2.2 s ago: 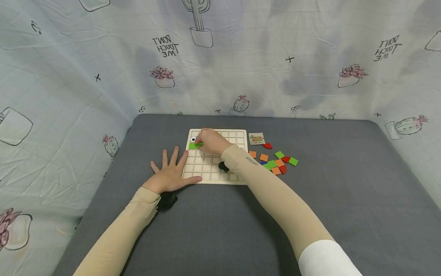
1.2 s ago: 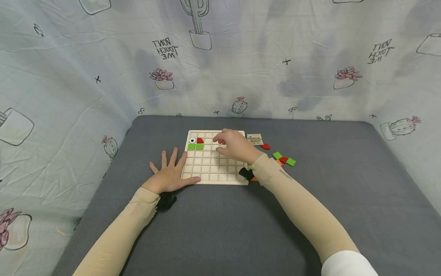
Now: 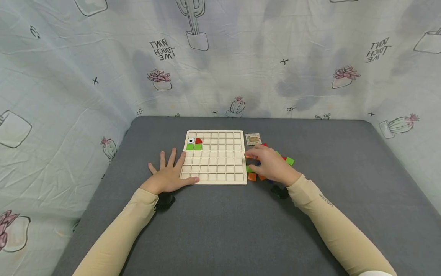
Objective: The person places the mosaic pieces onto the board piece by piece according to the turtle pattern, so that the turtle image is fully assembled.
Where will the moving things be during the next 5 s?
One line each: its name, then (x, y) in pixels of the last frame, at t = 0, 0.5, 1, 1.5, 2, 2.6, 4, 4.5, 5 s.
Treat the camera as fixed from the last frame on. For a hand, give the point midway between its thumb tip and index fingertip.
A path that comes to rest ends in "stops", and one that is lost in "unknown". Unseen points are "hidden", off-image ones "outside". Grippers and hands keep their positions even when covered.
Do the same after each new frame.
green square tile: (249, 169) (249, 168) (251, 166) (251, 166) (251, 166) (252, 164) (209, 154) (194, 153) (192, 152)
right hand: (245, 163) (245, 168) (246, 169) (246, 171) (247, 171) (247, 169) (203, 158) (188, 157) (186, 156)

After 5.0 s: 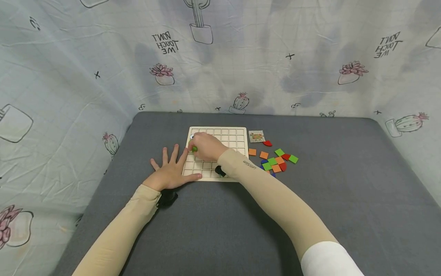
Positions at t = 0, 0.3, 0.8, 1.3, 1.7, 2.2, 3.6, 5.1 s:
right hand: (189, 152) (190, 152) (193, 151) (194, 150) (207, 150) (219, 161) (261, 151) (262, 147)

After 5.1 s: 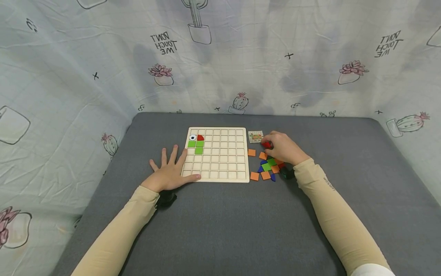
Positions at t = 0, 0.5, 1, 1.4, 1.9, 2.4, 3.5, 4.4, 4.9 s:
red quarter-circle tile: (267, 145) (267, 146) (265, 145) (248, 151) (221, 155) (205, 157) (198, 156) stops
right hand: (262, 148) (262, 150) (259, 148) (241, 154) (215, 158) (199, 159) (193, 158) (209, 160) (238, 157)

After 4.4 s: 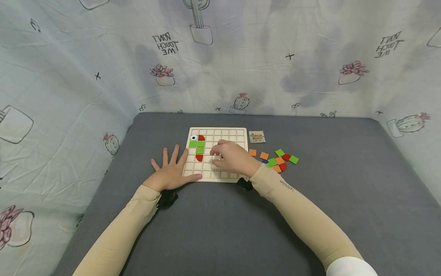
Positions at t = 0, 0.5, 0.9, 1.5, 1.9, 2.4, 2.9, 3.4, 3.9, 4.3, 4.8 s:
right hand: (210, 160) (239, 156) (254, 157) (276, 154) (283, 152) (285, 153) (283, 155) (275, 159) (276, 162) stops

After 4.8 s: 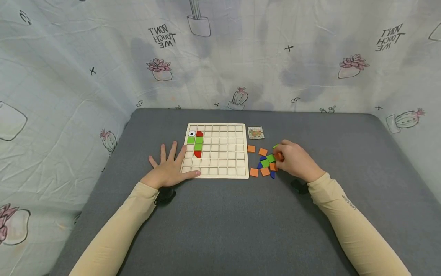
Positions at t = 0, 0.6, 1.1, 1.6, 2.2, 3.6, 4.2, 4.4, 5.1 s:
orange square tile: (278, 156) (262, 151) (229, 147) (215, 142) (207, 139) (209, 146) stops
right hand: (274, 160) (257, 154) (224, 151) (210, 145) (203, 143) (216, 148) (243, 152) (250, 152) (273, 151)

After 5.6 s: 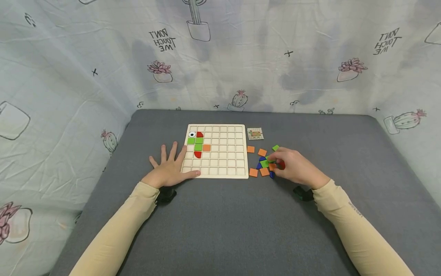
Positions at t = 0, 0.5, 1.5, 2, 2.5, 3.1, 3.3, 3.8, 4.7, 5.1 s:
orange square tile: (272, 166) (273, 166) (274, 164) (263, 160) (233, 156) (209, 152) (206, 153) stops
right hand: (270, 168) (269, 171) (269, 169) (258, 165) (229, 160) (204, 155) (202, 156) (200, 156) (208, 155) (221, 153)

